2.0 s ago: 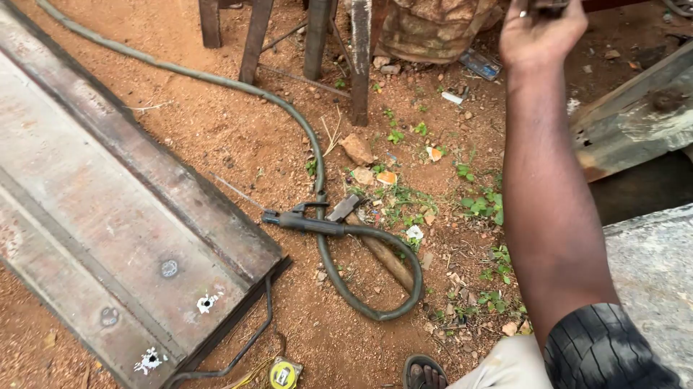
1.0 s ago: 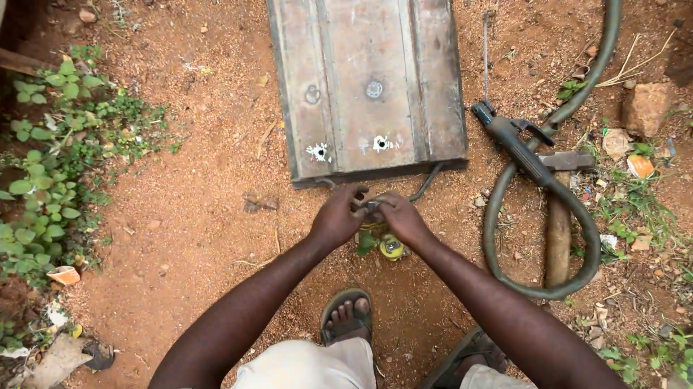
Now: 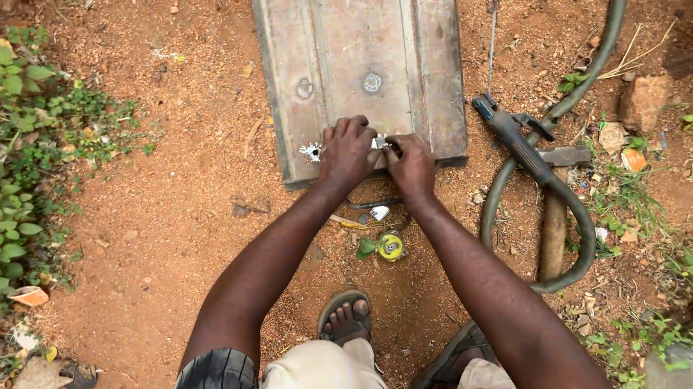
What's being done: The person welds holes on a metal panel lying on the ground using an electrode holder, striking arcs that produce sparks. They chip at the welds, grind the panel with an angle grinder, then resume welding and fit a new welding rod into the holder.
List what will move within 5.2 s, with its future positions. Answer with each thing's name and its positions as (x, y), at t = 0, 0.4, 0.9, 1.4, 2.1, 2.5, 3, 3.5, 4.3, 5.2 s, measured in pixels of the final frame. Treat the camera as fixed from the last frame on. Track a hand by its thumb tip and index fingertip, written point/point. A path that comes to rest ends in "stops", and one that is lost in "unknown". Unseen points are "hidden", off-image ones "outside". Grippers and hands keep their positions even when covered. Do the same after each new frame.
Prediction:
electrode holder with welding rod and cable: (513, 138) (513, 138) (511, 138) (563, 140) (527, 223) (533, 227) (535, 230) (529, 232) (506, 237) (487, 230)
flat dark shard with a shiny face: (379, 213) (379, 213) (379, 213) (379, 213) (379, 213) (379, 213) (382, 211) (388, 209) (379, 141) (376, 139)
left hand: (374, 155)/(372, 133) (372, 154)/(372, 134) (375, 156)/(374, 138) (370, 159)/(371, 137) (373, 206)/(374, 196) (358, 233)/(361, 216) (361, 223)/(371, 209) (368, 221)/(370, 211) (375, 146)/(373, 142) (371, 146)/(367, 143)
right hand: (386, 150)/(390, 140) (430, 144)/(431, 138) (516, 163)/(540, 144) (567, 172)/(583, 158) (541, 250)/(524, 251) (546, 254)/(531, 252) (547, 256)/(532, 254) (543, 258)/(531, 261) (521, 260)/(513, 263) (499, 248)/(485, 255)

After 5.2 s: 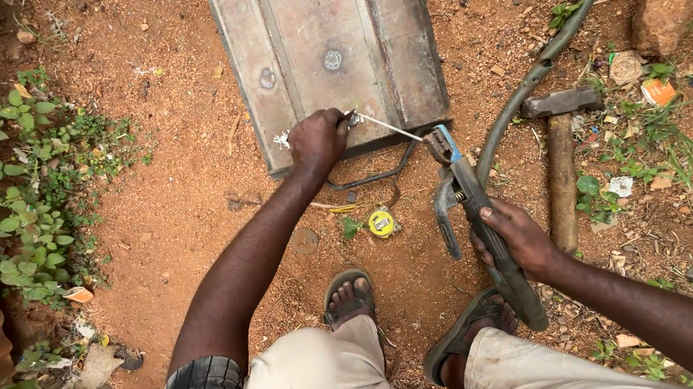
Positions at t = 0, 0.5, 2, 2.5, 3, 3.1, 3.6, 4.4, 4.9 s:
electrode holder with welding rod and cable: (472, 194) (475, 190) (478, 193) (477, 193) (474, 194) (475, 193) (472, 193) (472, 191) (485, 175)
right hand: (482, 212)/(472, 221) (488, 210)/(475, 222) (491, 215)/(481, 228) (493, 214)/(483, 229) (491, 212)/(482, 226) (489, 215)/(481, 229) (485, 212)/(475, 225) (487, 210)/(477, 224) (502, 222)/(495, 197)

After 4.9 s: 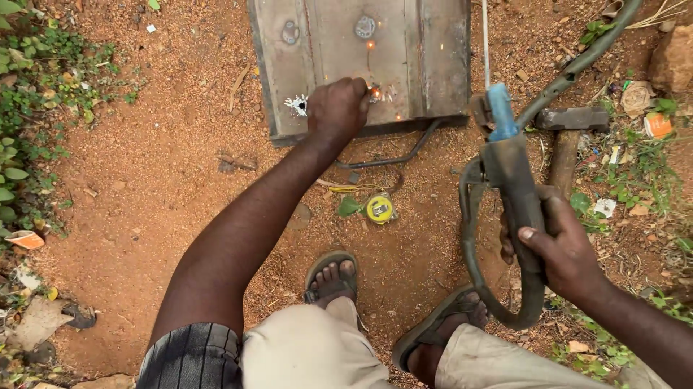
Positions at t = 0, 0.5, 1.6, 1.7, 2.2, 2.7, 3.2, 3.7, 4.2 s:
electrode holder with welding rod and cable: (513, 178) (380, 220) (337, 228) (338, 229) (337, 227) stops
flat dark shard with a shiny face: (368, 91) (256, 65) (208, 114) stops
left hand: (367, 97)/(361, 96) (260, 76)/(256, 69) (203, 117)/(198, 104) stops
right hand: (523, 227)/(516, 201) (396, 275)/(409, 222) (343, 285)/(358, 242) (344, 286)/(359, 243) (342, 281)/(357, 240) (342, 281)/(355, 237) (341, 281)/(359, 238) (342, 280)/(360, 238) (346, 282)/(364, 239)

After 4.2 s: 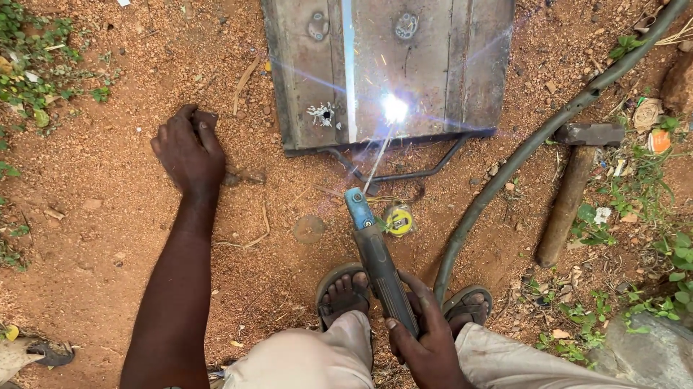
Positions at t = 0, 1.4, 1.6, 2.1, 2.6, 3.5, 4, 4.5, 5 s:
electrode holder with welding rod and cable: (376, 256) (491, 254) (492, 246) (494, 236) (498, 241) (497, 233) stops
flat dark shard with a shiny face: (207, 119) (206, 134) (211, 162) (204, 172) (205, 175) (204, 175) (204, 174) (204, 174) (197, 169)
left hand: (201, 122)/(193, 106) (203, 142)/(195, 124) (206, 164)/(200, 149) (200, 177)/(192, 162) (201, 182)/(194, 167) (199, 180)/(191, 166) (199, 180)/(191, 166) (199, 180)/(191, 165) (194, 175)/(184, 160)
right hand: (389, 322)/(403, 272) (535, 311)/(518, 257) (544, 296)/(526, 244) (544, 284)/(530, 234) (544, 287)/(526, 234) (546, 282)/(528, 233) (547, 281)/(535, 234) (546, 283)/(528, 229) (556, 281)/(542, 231)

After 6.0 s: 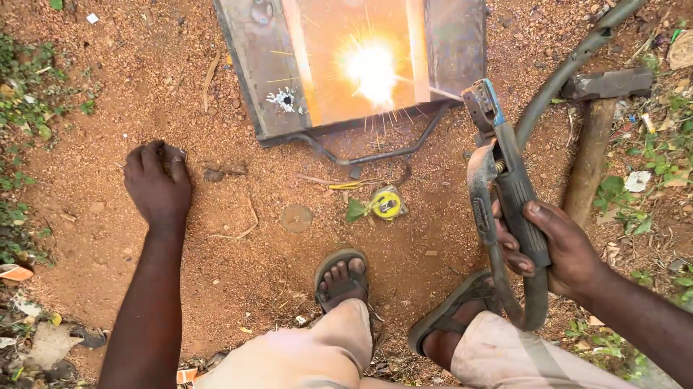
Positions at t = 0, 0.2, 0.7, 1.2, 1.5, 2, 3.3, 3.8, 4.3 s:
electrode holder with welding rod and cable: (510, 168) (506, 168) (506, 168) (505, 170) (506, 169) (505, 170) (626, 93) (573, 28) outside
left hand: (176, 159)/(158, 145) (178, 158)/(158, 142) (178, 161)/(158, 142) (180, 162)/(159, 143) (181, 161)/(159, 143) (180, 161)/(159, 143) (148, 110)/(117, 91) (138, 97)/(108, 82) (145, 103)/(113, 74)
right hand: (533, 202)/(497, 214) (531, 202)/(494, 213) (531, 202)/(497, 215) (530, 201)/(496, 216) (529, 202)/(495, 214) (529, 202)/(495, 215) (632, 183)/(637, 168) unknown

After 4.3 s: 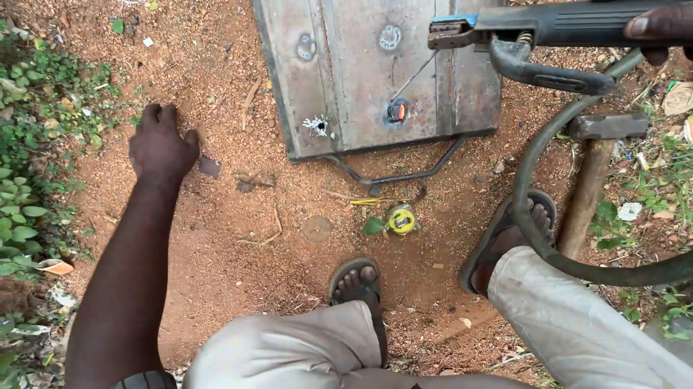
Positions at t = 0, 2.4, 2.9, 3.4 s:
electrode holder with welding rod and cable: (547, 26) hidden (554, 16) (556, 4)
left hand: (196, 129)/(170, 102) (304, 23)/outside (296, 17)/(294, 3) (284, 9)/outside

